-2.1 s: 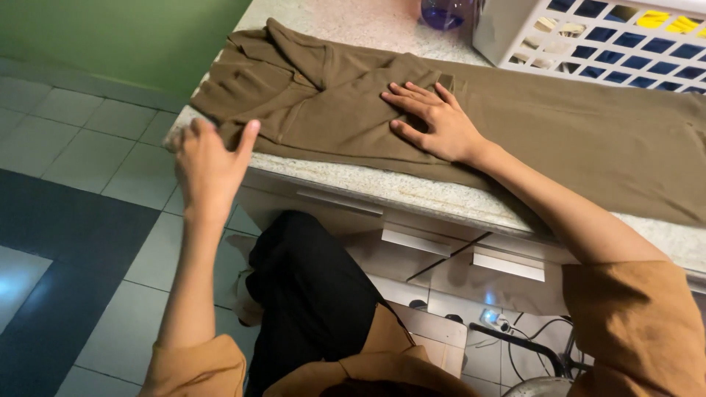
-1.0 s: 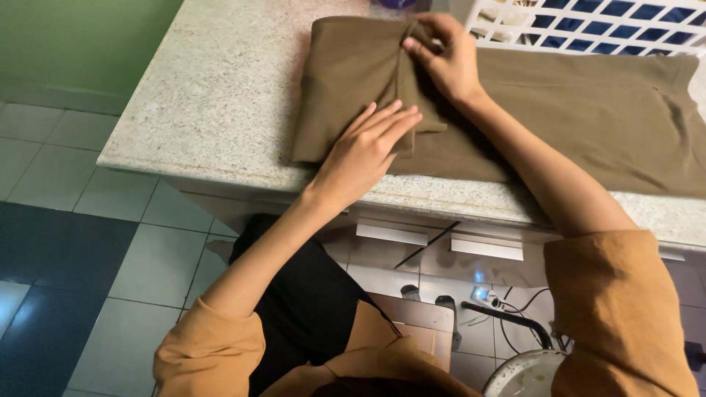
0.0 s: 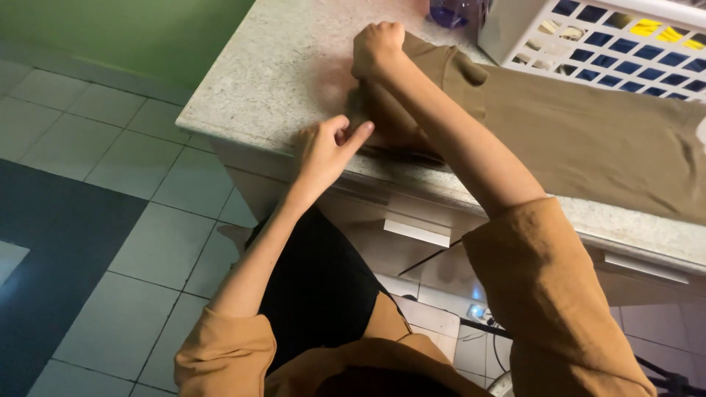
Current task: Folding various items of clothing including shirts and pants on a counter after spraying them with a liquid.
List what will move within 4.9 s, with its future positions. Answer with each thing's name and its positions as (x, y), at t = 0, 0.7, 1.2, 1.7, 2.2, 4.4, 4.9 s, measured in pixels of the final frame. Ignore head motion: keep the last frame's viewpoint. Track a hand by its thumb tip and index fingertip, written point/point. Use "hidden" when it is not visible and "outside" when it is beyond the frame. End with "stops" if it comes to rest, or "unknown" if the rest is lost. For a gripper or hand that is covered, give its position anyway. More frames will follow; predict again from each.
olive-brown garment: (507, 127) (479, 125) (493, 124) (441, 125) (431, 106) outside outside
left hand: (369, 125)/(337, 146) (393, 159)/(420, 130) (404, 170)/(383, 120) (342, 161)/(328, 129) (407, 191)/(414, 126) (468, 125)/(476, 109) (472, 125)/(480, 107)
right hand: (359, 62)/(369, 64) (491, 83)/(488, 91) (392, 74)/(416, 82) (378, 45)/(388, 49) (493, 96)/(504, 87) outside outside

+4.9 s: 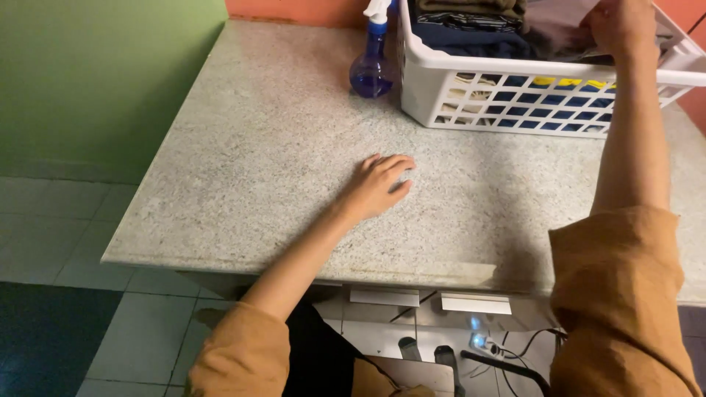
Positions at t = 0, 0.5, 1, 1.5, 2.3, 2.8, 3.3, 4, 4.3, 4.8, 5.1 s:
grey printed T-shirt: (568, 24) (578, 14) (498, 161) (449, 224) (377, 224) (396, 223) (411, 210) (408, 206) (410, 206) (408, 205) (403, 199)
left hand: (411, 185)/(416, 166) (414, 186)/(420, 169) (364, 139)/(371, 124) (499, 327)/(511, 250) (249, 205)/(226, 184) (348, 238)/(358, 225) (226, 192)/(226, 202) (212, 194)/(217, 170) (220, 195)/(224, 163) (214, 195)/(224, 165) (194, 333)/(175, 326)
right hand: (590, 16)/(589, 10) (621, 6)/(612, 4) (593, 146)/(583, 163) (500, 287)/(489, 282) (515, 244)/(520, 238) (548, 220)/(539, 211) (598, 198)/(587, 183) (580, 177)/(581, 175) (579, 181)/(575, 174) (508, 212)/(514, 182) (513, 217)/(515, 187)

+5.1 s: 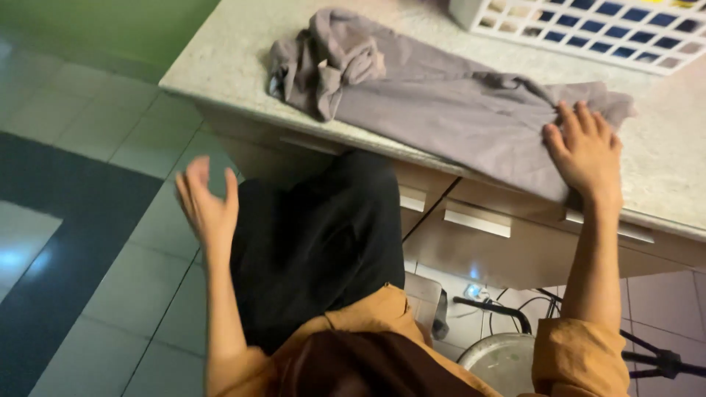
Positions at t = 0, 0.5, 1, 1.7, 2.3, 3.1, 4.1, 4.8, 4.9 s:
grey printed T-shirt: (441, 105) (442, 112) (444, 108) (450, 99) (431, 88) (406, 129) (405, 132) (416, 110) (415, 111)
left hand: (232, 175)/(219, 166) (174, 146)/(180, 151) (273, 99)/(255, 75) (308, 37)/(292, 43) (288, 17)/(283, 8) (144, 75)/(150, 51) (304, 102)/(324, 96) (345, 25)/(346, 10) (342, 20)/(346, 7)
right hand: (549, 130)/(559, 105) (555, 136)/(566, 112) (565, 130)/(576, 124) (620, 168)/(618, 175) (624, 139)/(624, 144) (702, 278)/(692, 256) (603, 145)/(605, 117) (575, 80)/(580, 65) (588, 76)/(593, 61)

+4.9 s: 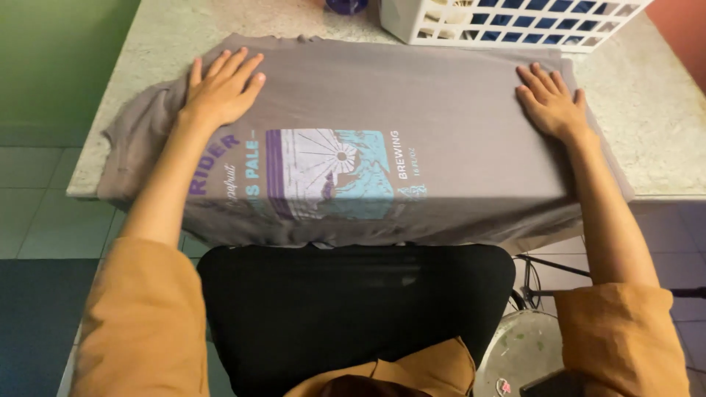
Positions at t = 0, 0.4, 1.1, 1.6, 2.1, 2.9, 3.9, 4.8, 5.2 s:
blue spray bottle with white nozzle: (346, 6) (346, 6) (329, 3) (364, 253) (538, 195) (603, 291) (326, 7) (330, 17) (330, 17)
left hand: (261, 75)/(260, 55) (263, 76)/(264, 55) (255, 69)/(256, 56) (256, 69)/(258, 54) (249, 67)/(256, 55) (240, 70)/(249, 58) (240, 47)/(243, 42) (252, 98)/(243, 73) (257, 67)/(249, 46)
right hand: (520, 86)/(518, 67) (418, 46)/(419, 13) outside (345, 225)/(320, 206) (523, 162)/(514, 110) (582, 262)/(585, 271) outside (560, 117)/(563, 94) (567, 89)/(563, 69)

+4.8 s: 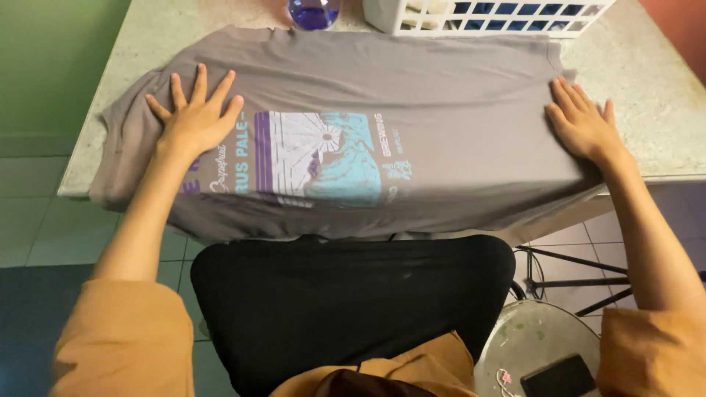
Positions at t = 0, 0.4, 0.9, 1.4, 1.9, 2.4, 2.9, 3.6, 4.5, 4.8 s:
grey printed T-shirt: (353, 138) (357, 146) (359, 145) (347, 145) (347, 145) (347, 145) (347, 145) (347, 145) (322, 134) (351, 137)
blue spray bottle with white nozzle: (314, 12) (314, 12) (311, 11) (323, 5) (384, 306) (490, 277) (579, 307) (372, 220) outside (292, 5)
left hand: (239, 96)/(232, 73) (245, 66)/(237, 46) (240, 68)/(242, 46) (244, 62)/(245, 42) (226, 47)/(219, 39) (235, 126)/(221, 100) (241, 135)/(225, 102) (226, 70)/(213, 47) (221, 27)/(209, 47) (225, 67)/(207, 29)
right hand: (552, 104)/(555, 81) (560, 77)/(556, 57) outside outside (354, 286)/(314, 234) (470, 265)/(473, 250) (560, 284)/(567, 276) (360, 213)/(369, 202) (312, 8)/outside (501, 64)/(495, 49)

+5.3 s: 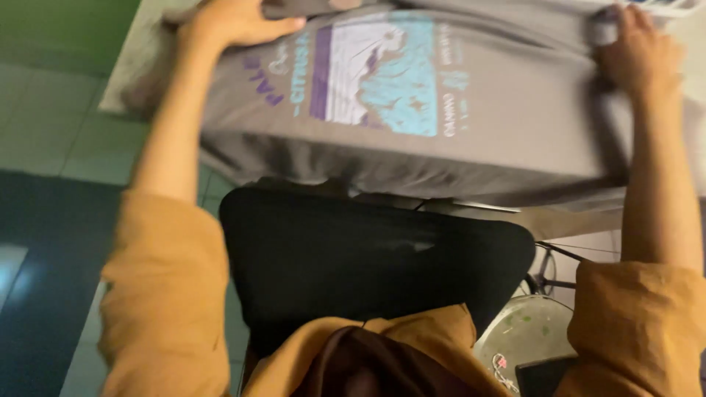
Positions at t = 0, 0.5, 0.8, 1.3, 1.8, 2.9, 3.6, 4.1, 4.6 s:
grey printed T-shirt: (403, 94) (406, 86) (407, 107) (422, 86) (413, 91) (426, 87) (413, 75) (414, 90) (420, 116)
right hand: (612, 48)/(620, 13) (688, 61)/outside (634, 122)/(635, 92) (680, 72)/(686, 57) (676, 88)/(669, 68) (661, 13)/(692, 5) (427, 101)/(414, 71) (681, 200)/(684, 199) outside

